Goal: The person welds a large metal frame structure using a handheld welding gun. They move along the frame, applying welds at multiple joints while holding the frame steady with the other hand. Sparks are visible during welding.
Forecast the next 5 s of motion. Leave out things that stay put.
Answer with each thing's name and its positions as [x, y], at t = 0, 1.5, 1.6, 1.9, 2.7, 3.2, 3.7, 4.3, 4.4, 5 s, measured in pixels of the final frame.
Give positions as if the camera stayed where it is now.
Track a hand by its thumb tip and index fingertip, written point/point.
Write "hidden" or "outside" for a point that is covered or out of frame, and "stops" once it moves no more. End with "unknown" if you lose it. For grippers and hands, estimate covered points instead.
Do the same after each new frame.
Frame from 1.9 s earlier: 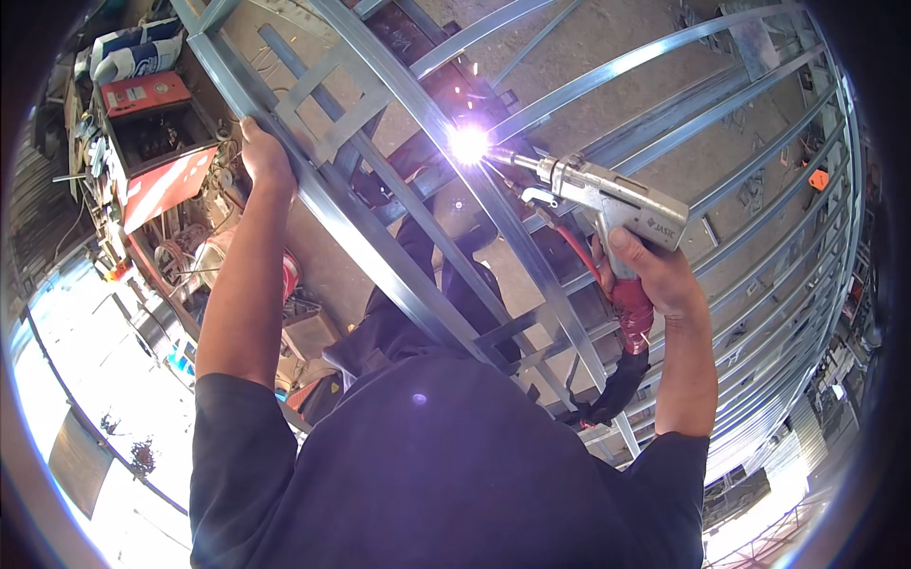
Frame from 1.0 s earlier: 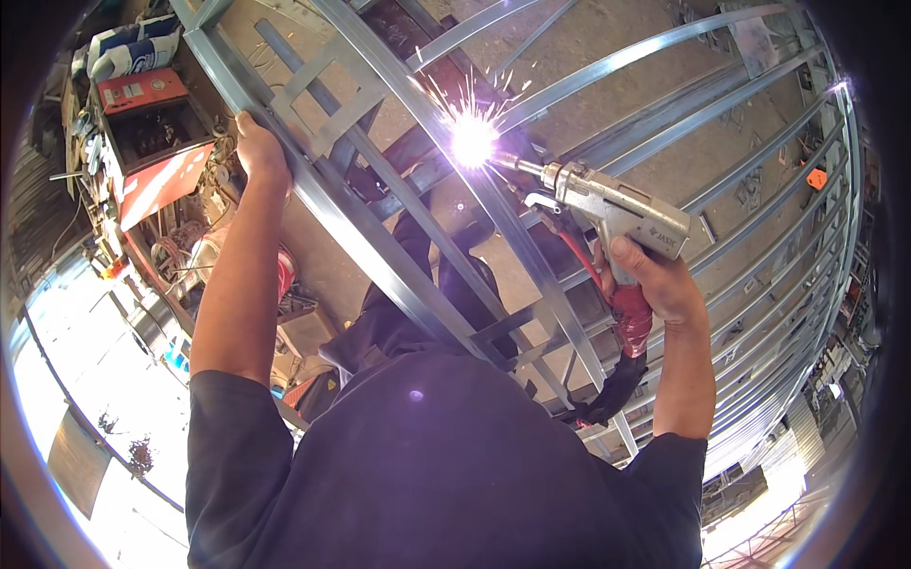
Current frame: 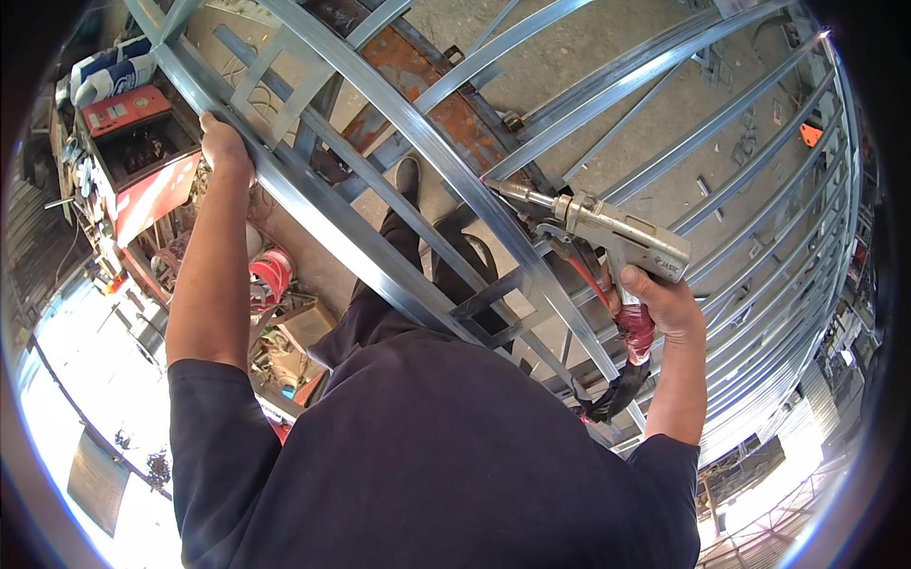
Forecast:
handheld welding gun with red taped grip: [622, 236] [648, 262] [653, 266] [653, 298] [648, 301] [650, 302] [650, 308] [580, 392] [544, 395] [498, 359]
left hand: [204, 112]/[235, 114] [203, 112]/[234, 112] [203, 112]/[233, 111] [203, 109]/[231, 106] [200, 108]/[228, 104] [199, 110]/[225, 105] [198, 109]/[225, 105] [209, 98]/[237, 94] [210, 97]/[239, 92] [221, 88]/[245, 86]
right hand: [622, 274]/[610, 240] [645, 298]/[630, 270] [650, 304]/[635, 275] [648, 332]/[637, 305] [639, 333]/[633, 302] [640, 337]/[632, 309] [639, 341]/[632, 317] [560, 413]/[588, 369] [533, 412]/[562, 372] [488, 374]/[524, 353]

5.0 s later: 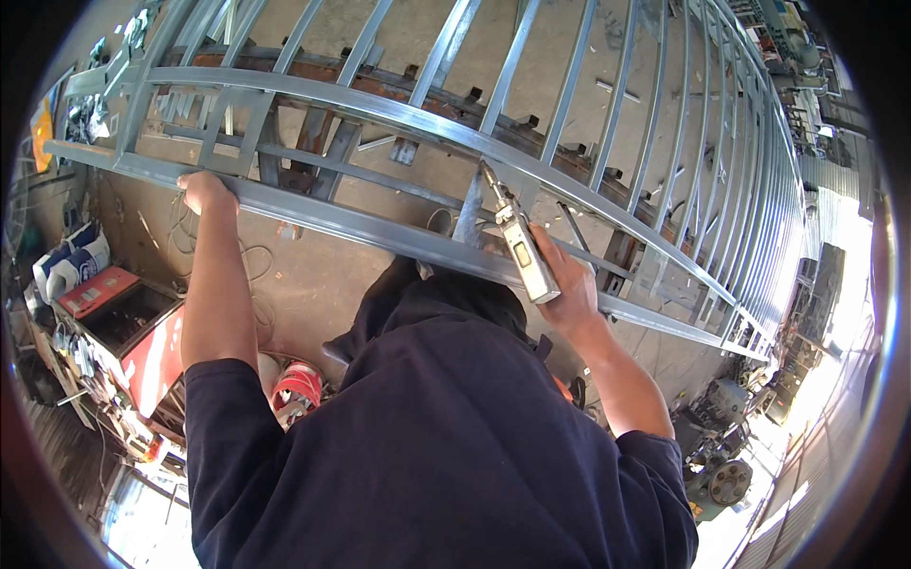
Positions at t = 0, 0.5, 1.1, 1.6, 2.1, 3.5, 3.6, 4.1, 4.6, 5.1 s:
handheld welding gun with red taped grip: [524, 252] [525, 247] [527, 247] [537, 251] [565, 273] [574, 268] [574, 267] [583, 273] [640, 297] [567, 224]
left hand: [183, 182]/[200, 182] [179, 178]/[197, 183] [180, 179]/[201, 181] [179, 179]/[200, 182] [179, 179]/[197, 179] [177, 177]/[197, 179] [177, 178]/[196, 180] [182, 177]/[196, 177] [233, 202]/[248, 198] [259, 218]/[269, 219]
right hand: [528, 279]/[537, 223] [525, 270]/[537, 217] [526, 267]/[538, 215] [538, 270]/[547, 220] [564, 294]/[574, 245] [574, 286]/[582, 239] [575, 286]/[584, 239] [583, 293]/[591, 248] [635, 325]/[626, 268] [582, 260]/[561, 242]

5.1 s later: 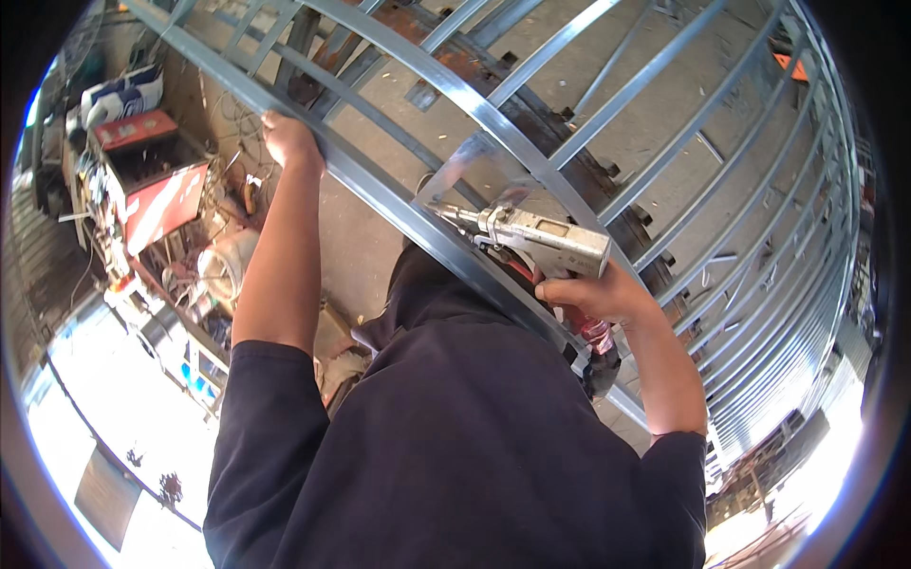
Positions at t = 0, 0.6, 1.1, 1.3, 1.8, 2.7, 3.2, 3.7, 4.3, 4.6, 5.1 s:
handheld welding gun with red taped grip: [548, 245] [535, 232] [535, 233] [537, 233] [544, 237] [580, 279] [582, 280] [584, 282] [629, 296] [584, 319] [628, 452]
right hand: [541, 293]/[533, 260] [529, 278]/[521, 252] [530, 280]/[520, 252] [532, 280]/[523, 253] [543, 285]/[536, 260] [574, 326]/[568, 290] [575, 326]/[570, 288] [579, 328]/[572, 287] [607, 339]/[604, 299] [556, 355]/[575, 280] [538, 513]/[606, 391]

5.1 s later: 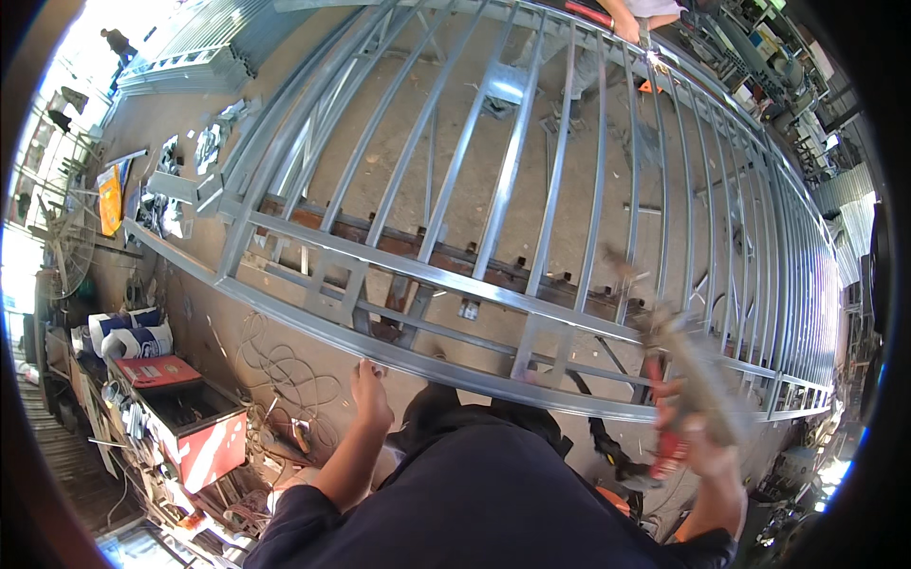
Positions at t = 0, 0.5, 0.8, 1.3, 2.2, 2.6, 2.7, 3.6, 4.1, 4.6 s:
handheld welding gun with red taped grip: [697, 381] outside [573, 4] [543, 82] [534, 80] [535, 81] [535, 81] [542, 105] [534, 107] [535, 108]
left hand: [365, 358]/[372, 359] [421, 182]/[397, 174] [408, 190]/[391, 196] [393, 195]/[379, 199] stops
right hand: [685, 422]/[673, 378] outside/[689, 23] outside/[561, 18] [543, 75]/[533, 84] [527, 74]/[522, 82] [529, 74]/[523, 82] [529, 74]/[523, 82] [537, 101]/[527, 111] [528, 104]/[519, 113] [527, 105]/[519, 114]

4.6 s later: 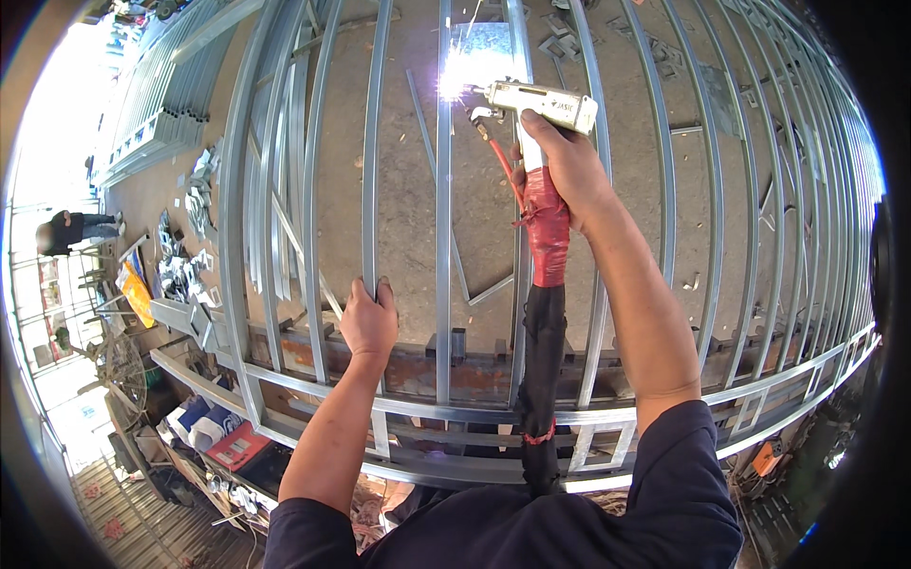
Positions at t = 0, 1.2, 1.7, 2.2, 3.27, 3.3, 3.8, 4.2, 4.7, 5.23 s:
handheld welding gun with red taped grip: [539, 111] outside [533, 12] [515, 23] [509, 20] [509, 17] [516, 97] [521, 102] [517, 105] [525, 105]
left hand: [383, 282]/[366, 286] [406, 280]/[392, 282] [425, 293]/[410, 281] [428, 295]/[412, 279] [434, 299]/[416, 277] stops
right hand: [524, 114]/[514, 125] outside [505, 19]/[534, 29] [487, 39]/[526, 49] [483, 35]/[518, 44] [481, 33]/[517, 41] [485, 113]/[526, 115] [496, 121]/[528, 137] [491, 123]/[525, 135] [491, 128]/[535, 128]

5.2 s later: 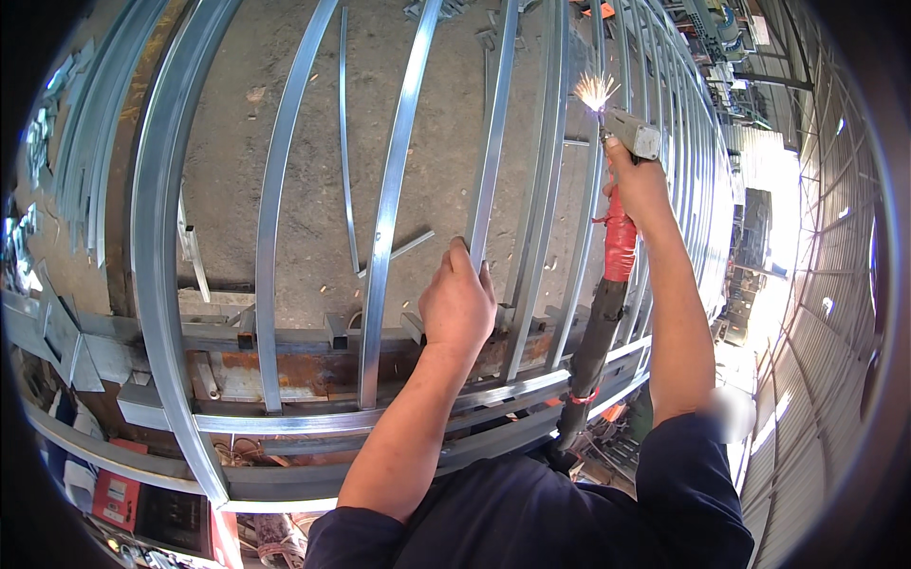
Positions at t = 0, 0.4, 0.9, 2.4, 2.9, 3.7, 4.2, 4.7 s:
handheld welding gun with red taped grip: [632, 137] [650, 149] [809, 317] [679, 167] [682, 168] [682, 169] [694, 182] [684, 210]
left hand: [482, 269]/[454, 244] [477, 268]/[450, 244] [439, 253]/[411, 236] [571, 241]/[549, 221] stops
right hand: [607, 140]/[611, 147] [634, 149]/[631, 154] [808, 329]/[787, 330] [685, 168]/[669, 164] [687, 169]/[672, 162] [687, 171]/[671, 166] [698, 185]/[682, 179] [689, 214]/[674, 210]

